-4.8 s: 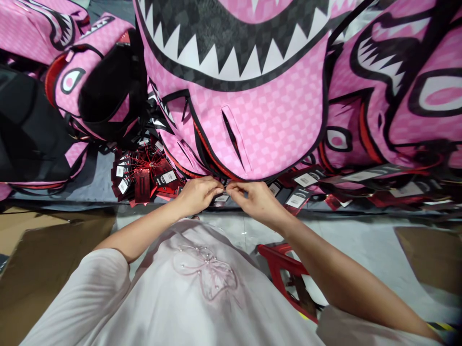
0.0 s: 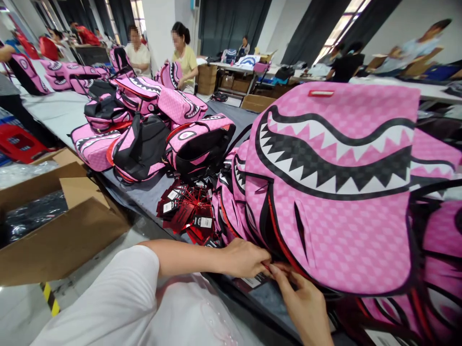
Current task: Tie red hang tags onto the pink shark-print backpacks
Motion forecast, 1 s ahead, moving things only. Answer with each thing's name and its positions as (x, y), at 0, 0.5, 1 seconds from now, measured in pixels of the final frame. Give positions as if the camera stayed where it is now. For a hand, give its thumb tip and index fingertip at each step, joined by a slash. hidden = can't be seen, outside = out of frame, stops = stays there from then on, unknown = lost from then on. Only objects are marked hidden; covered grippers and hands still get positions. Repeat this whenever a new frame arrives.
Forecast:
left hand: (267, 270)/(266, 266) (263, 267)/(263, 268) (221, 222)/(222, 214)
right hand: (272, 267)/(271, 268) (272, 268)/(271, 268) (284, 279)/(281, 274)

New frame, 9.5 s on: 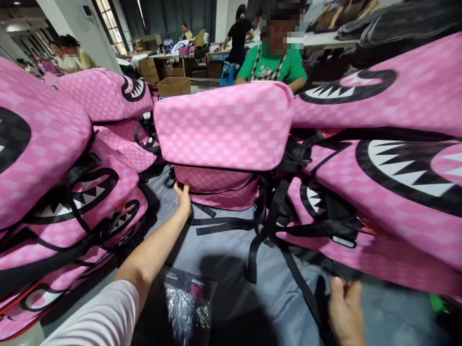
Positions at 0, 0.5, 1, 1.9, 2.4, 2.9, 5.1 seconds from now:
clear plastic bag of black tags: (187, 309) (187, 309) (187, 309) outside outside outside outside
left hand: (186, 184)/(180, 181) (121, 292)/(127, 271) (98, 345)/(110, 311) outside outside outside outside
right hand: (334, 279)/(336, 274) outside outside outside outside outside outside

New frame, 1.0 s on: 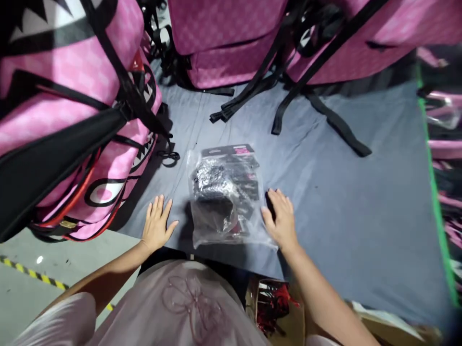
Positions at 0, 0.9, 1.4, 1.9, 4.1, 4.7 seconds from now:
clear plastic bag of black tags: (226, 197) (220, 217) (231, 212) (232, 254) (258, 231) (307, 297)
left hand: (175, 222)/(171, 202) (200, 219)/(200, 215) (205, 225)/(202, 222) (205, 261)/(208, 247) (255, 242)/(247, 240) (246, 296)/(236, 268)
right hand: (264, 209)/(266, 195) (236, 209)/(245, 187) (244, 200)/(243, 184) (230, 243)/(243, 220) (261, 219)/(253, 217) unknown

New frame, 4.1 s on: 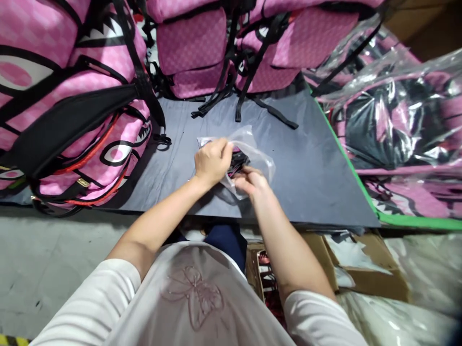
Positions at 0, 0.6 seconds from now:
clear plastic bag of black tags: (238, 161) (260, 135)
left hand: (234, 143)/(230, 153) (228, 126)/(223, 137)

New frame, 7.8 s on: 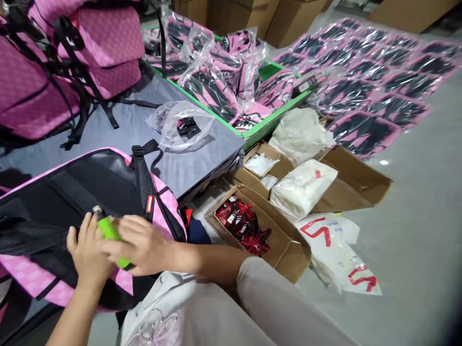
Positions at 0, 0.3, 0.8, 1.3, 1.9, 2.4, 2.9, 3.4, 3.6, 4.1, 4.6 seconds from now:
pink shark-print backpack with black back panel: (83, 221) (79, 225) (110, 231) (108, 234) (96, 229) (81, 233) (85, 233) (86, 231) (84, 230) (86, 229) (80, 230)
lime green marker pen: (111, 238) (159, 195) (162, 201) (164, 205) (170, 195) (175, 200) (163, 205) (160, 199) (158, 198) (161, 194) (157, 193)
left hand: (118, 235)/(114, 213) (95, 265)/(92, 249) (143, 194)/(137, 183) (123, 178)/(108, 177) (142, 208)/(138, 199) (146, 211)/(140, 207) (142, 214)/(136, 211) stops
right hand: (122, 248)/(108, 235) (147, 214)/(148, 196) (154, 210)/(152, 193) (161, 214)/(155, 203) (153, 195)/(161, 193) (157, 199)/(161, 202) (146, 205)/(151, 205) (142, 201)/(149, 203) stops

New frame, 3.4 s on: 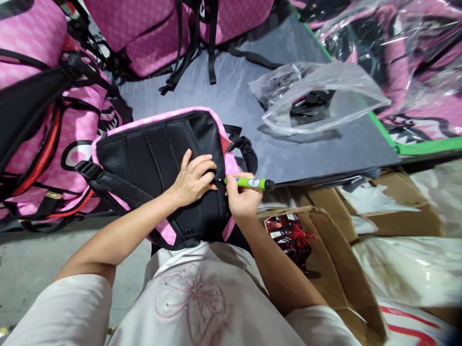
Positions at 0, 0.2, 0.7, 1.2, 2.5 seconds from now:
pink shark-print backpack with black back panel: (165, 176) (164, 174) (165, 175) (162, 173) (162, 205)
lime green marker pen: (248, 183) (246, 180) (250, 177) (247, 174) (299, 213)
left hand: (218, 186)/(211, 180) (217, 186)/(211, 180) (218, 186)/(211, 178) (219, 187)/(211, 179) (227, 212)/(211, 203)
right hand: (228, 175)/(229, 179) (228, 173)/(229, 179) (227, 171)/(229, 177) (228, 172)/(229, 178) (283, 212)/(269, 199)

